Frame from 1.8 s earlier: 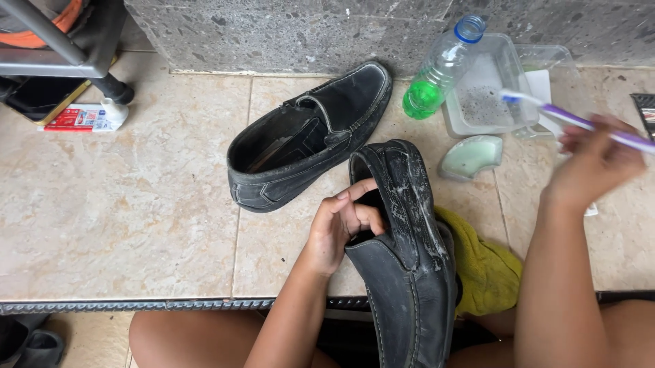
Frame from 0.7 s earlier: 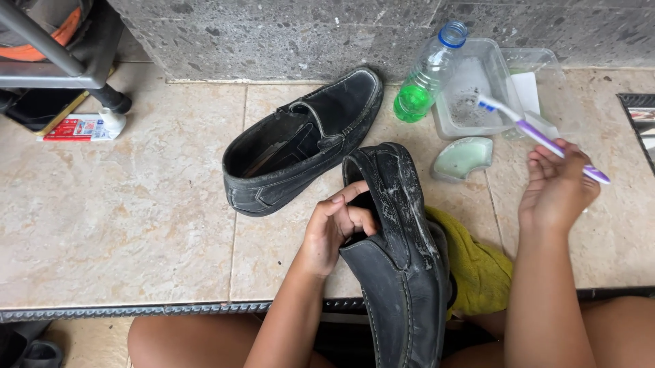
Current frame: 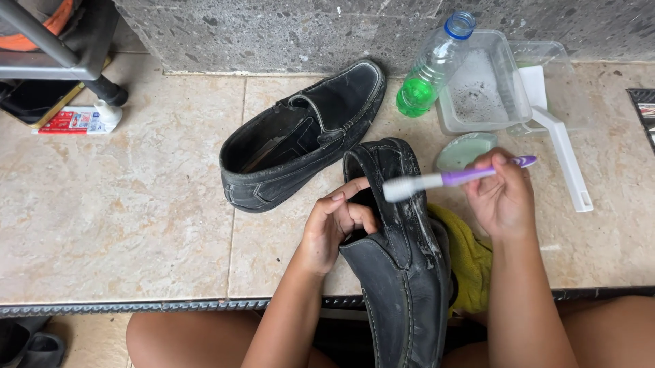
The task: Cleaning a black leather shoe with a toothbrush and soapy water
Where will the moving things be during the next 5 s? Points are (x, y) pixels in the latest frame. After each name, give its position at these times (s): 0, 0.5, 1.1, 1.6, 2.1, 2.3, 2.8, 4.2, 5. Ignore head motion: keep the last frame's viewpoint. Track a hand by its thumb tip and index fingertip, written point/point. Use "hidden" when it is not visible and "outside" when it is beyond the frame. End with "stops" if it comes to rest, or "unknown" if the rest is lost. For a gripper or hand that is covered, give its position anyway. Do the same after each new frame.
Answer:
purple and white toothbrush: (461, 177) (470, 193) (471, 167) (475, 176) (476, 168) (475, 166) (469, 173) (430, 146) (455, 167)
right hand: (500, 156)/(490, 164) (500, 163)/(489, 181) (508, 154)/(494, 161) (509, 157)/(496, 169) (513, 153)/(499, 160) (494, 152)/(495, 162) (487, 155)/(472, 164) (444, 129)/(432, 137) (465, 147)/(453, 157)

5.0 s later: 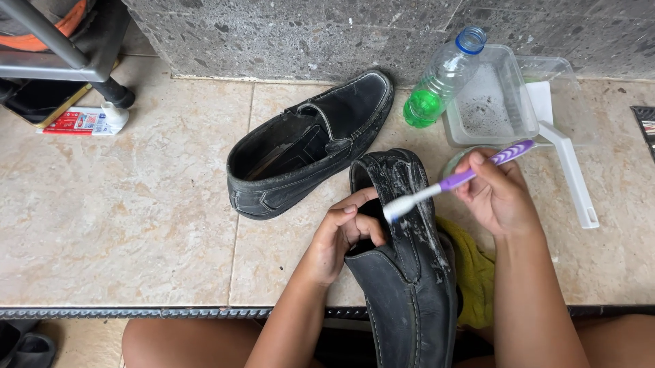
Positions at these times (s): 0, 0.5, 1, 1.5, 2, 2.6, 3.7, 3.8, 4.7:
purple and white toothbrush: (461, 179) (469, 205) (473, 210) (483, 196) (478, 212) (470, 202) (519, 136) (521, 138) (486, 162)
right hand: (472, 159)/(460, 169) (478, 186)/(475, 201) (480, 193)/(475, 205) (489, 183)/(482, 192) (481, 198)/(470, 210) (480, 178)/(473, 194) (514, 129)/(513, 127) (517, 131)/(519, 132) (512, 143)/(497, 153)

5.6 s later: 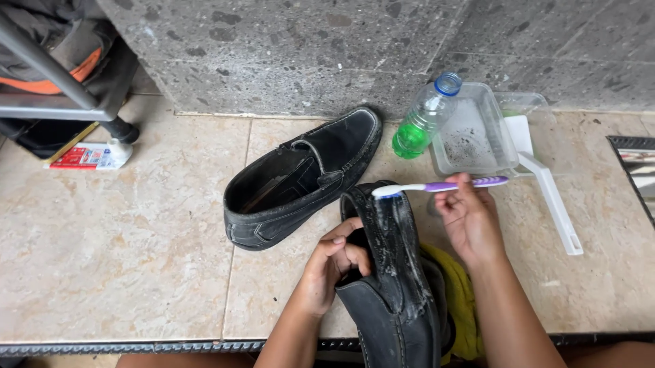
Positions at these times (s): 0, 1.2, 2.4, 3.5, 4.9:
purple and white toothbrush: (440, 187) (452, 188) (456, 243) (528, 161) (521, 215)
right hand: (462, 177)/(449, 181) (470, 175)/(466, 177) (469, 215)/(464, 232) (526, 158)/(523, 158) (536, 216)/(529, 212)

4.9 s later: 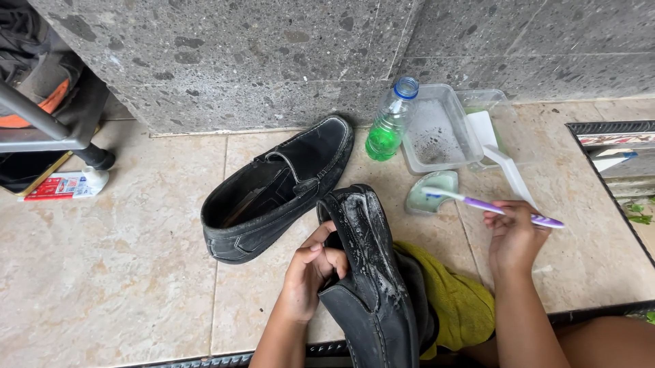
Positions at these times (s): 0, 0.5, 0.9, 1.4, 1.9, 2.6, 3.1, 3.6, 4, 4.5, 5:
purple and white toothbrush: (492, 208) (496, 209) (493, 214) (497, 208) (479, 217) (457, 262) (447, 250) (446, 250) (457, 262) (466, 275) (446, 238)
right hand: (506, 207)/(499, 204) (508, 215)/(502, 210) (506, 217)/(501, 214) (512, 210)/(508, 210) (501, 205)/(495, 210) (481, 244)/(473, 258) (472, 236)/(459, 245) (470, 242)/(459, 247) (481, 252)/(466, 259) (486, 263)/(472, 276) (462, 234)/(443, 233)

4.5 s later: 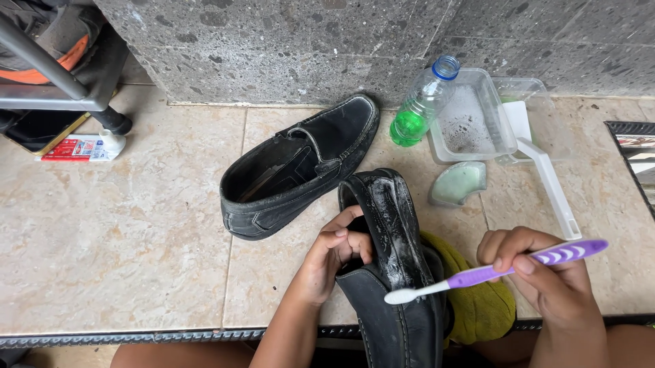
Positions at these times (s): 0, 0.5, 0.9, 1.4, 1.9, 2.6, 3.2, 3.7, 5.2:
purple and white toothbrush: (495, 271) (474, 230) (453, 216) (443, 199) (433, 199) (416, 174) (429, 161) (449, 196) (476, 251)
right hand: (519, 260)/(501, 272) (493, 227)/(472, 225) (462, 213)/(448, 212) (453, 191)/(441, 195) (442, 184)/(433, 194) (426, 172)/(414, 167) (436, 154)/(426, 155) (462, 181)/(449, 190) (479, 240)/(467, 251)

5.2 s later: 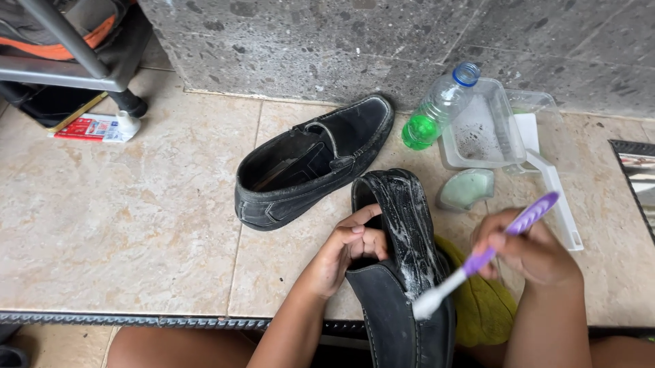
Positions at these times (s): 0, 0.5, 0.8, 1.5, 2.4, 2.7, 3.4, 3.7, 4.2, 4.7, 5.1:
black leather loafer: (402, 281) (402, 281) (402, 281) (404, 281) (394, 282) (383, 273) (394, 239) (402, 240) (404, 243) stops
purple and white toothbrush: (486, 255) (489, 260) (503, 278) (491, 300) (560, 196) (489, 234) (514, 229) (483, 245) (474, 268) (492, 256) (473, 280)
left hand: (358, 228)/(382, 210) (365, 232)/(384, 210) (366, 242)/(386, 211) (369, 242)/(387, 214) (389, 291)/(394, 284) (368, 233)/(378, 240) (408, 191)/(376, 197) (401, 218)/(398, 231) (407, 211)/(371, 210) (408, 210)/(372, 210) (409, 210)/(375, 214)
right hand: (490, 243)/(477, 254) (486, 248)/(478, 265) (507, 260)/(495, 273) (487, 291)/(481, 310) (582, 188)/(570, 192) (508, 241)/(495, 232) (543, 210)/(527, 216) (498, 218)/(490, 235) (482, 247)/(474, 250) (510, 238)/(496, 247) (479, 266)/(472, 270)

